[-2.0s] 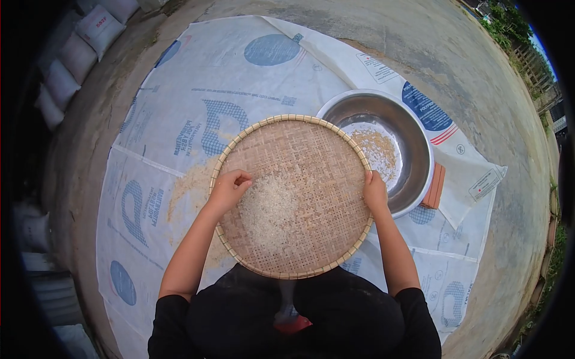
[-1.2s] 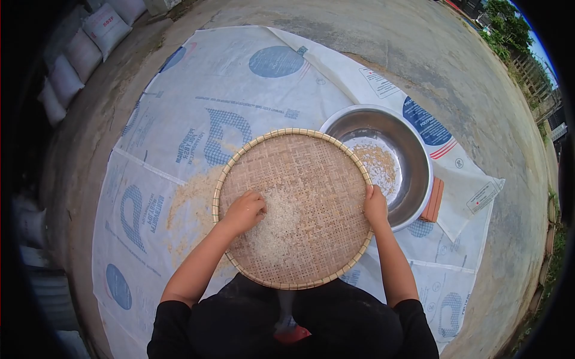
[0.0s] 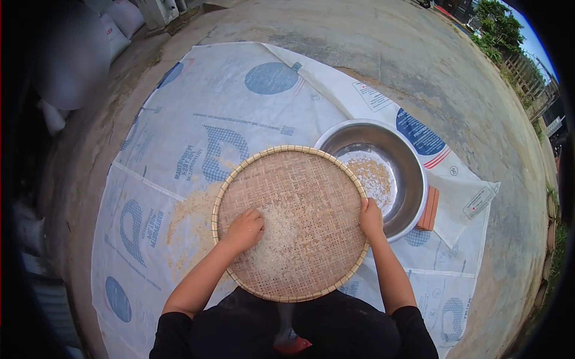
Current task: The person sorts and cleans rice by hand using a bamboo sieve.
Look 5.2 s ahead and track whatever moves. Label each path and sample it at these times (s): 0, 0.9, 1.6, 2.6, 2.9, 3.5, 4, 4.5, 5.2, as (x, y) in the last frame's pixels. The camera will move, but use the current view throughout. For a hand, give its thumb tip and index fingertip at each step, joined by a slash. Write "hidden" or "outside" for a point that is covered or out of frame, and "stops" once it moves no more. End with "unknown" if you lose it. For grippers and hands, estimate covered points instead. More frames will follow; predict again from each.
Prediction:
left hand: (261, 231)/(260, 228) (261, 232)/(258, 227) (266, 223)/(267, 217) (265, 221)/(264, 213) (262, 217)/(261, 211) (263, 209)/(262, 205) stops

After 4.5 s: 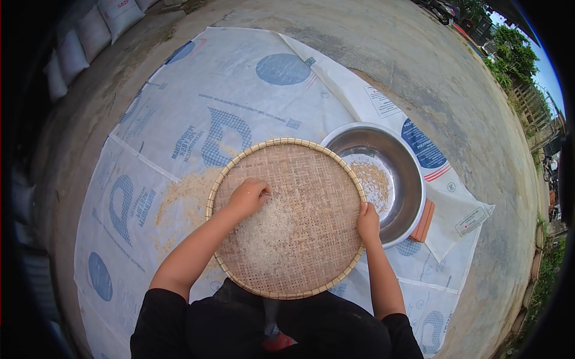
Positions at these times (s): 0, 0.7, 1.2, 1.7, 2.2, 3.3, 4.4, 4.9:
left hand: (267, 198)/(265, 193) (264, 198)/(264, 195) (266, 199)/(270, 195) (269, 199)/(270, 195) (296, 173)/(297, 169) (263, 215)/(263, 213) (266, 214)/(264, 210) (291, 181)/(292, 162)

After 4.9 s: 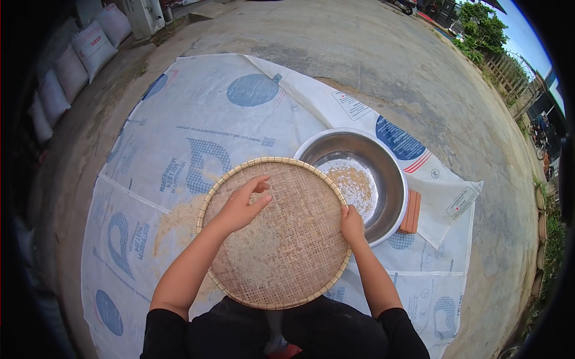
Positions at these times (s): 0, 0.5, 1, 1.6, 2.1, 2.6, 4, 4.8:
round woven bamboo sieve: (274, 233) (258, 236) (247, 228) (252, 234) (258, 234) (256, 235) stops
left hand: (263, 198)/(262, 180) (189, 229)/(193, 232) (179, 223)/(183, 226) (187, 236)/(190, 238) (193, 241)/(196, 243) stops
right hand: (343, 207)/(347, 212) (333, 205)/(337, 209) (321, 196)/(328, 200) (320, 206)/(327, 204) (259, 253)/(258, 250) (262, 252)/(261, 251) (275, 237)/(278, 234) (277, 236)/(280, 234)

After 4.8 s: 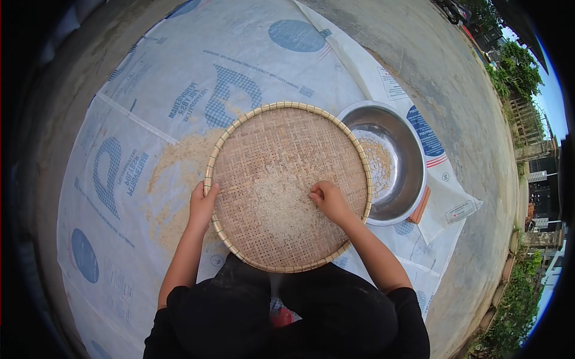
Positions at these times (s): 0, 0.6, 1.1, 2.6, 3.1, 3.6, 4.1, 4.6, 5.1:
right hand: (313, 194)/(317, 192) (328, 185)/(330, 184) (278, 214)/(279, 206) (341, 176)/(344, 169) (334, 170)/(337, 170) (379, 160)/(384, 158) (325, 180)/(325, 178) (333, 178)/(332, 176) (325, 175)/(327, 167)

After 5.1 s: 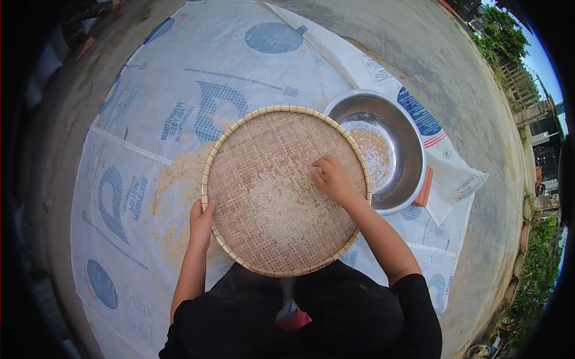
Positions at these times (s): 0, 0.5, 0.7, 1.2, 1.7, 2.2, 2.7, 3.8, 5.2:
left hand: (212, 200)/(214, 201) (213, 201)/(215, 202) (213, 200)/(215, 202) (213, 201)/(215, 202) (209, 192)/(199, 184) (257, 190)/(254, 187) (258, 189)/(254, 187) (337, 139)/(340, 129) (255, 191)/(253, 191)
right hand: (316, 173)/(317, 164) (271, 184)/(271, 181) (273, 183)/(273, 182) (387, 155)/(394, 148) (363, 165)/(364, 170) stops

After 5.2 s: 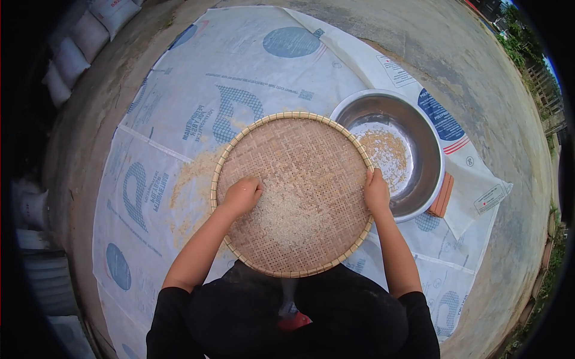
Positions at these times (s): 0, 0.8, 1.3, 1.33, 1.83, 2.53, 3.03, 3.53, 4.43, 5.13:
round woven bamboo sieve: (293, 195) (293, 193) (293, 194) (293, 194) (293, 194) (294, 194) (297, 194) (267, 194) (272, 191) (295, 193)
left hand: (258, 191)/(257, 191) (260, 192)/(259, 190) (265, 190)/(262, 188) (269, 187)/(266, 185) (265, 184)/(265, 178) (265, 187)/(263, 185) (236, 162)/(224, 146) (188, 185)/(196, 188) (200, 186)/(202, 192) (226, 195)/(227, 198)
right hand: (369, 172)/(373, 177) (369, 171)/(373, 177) (369, 172)/(373, 177) (369, 172)/(373, 177) (369, 172)/(373, 177) (369, 172)/(373, 177) (369, 172)/(373, 178) (350, 167)/(353, 171) (357, 162)/(363, 164) (361, 166)/(368, 153)

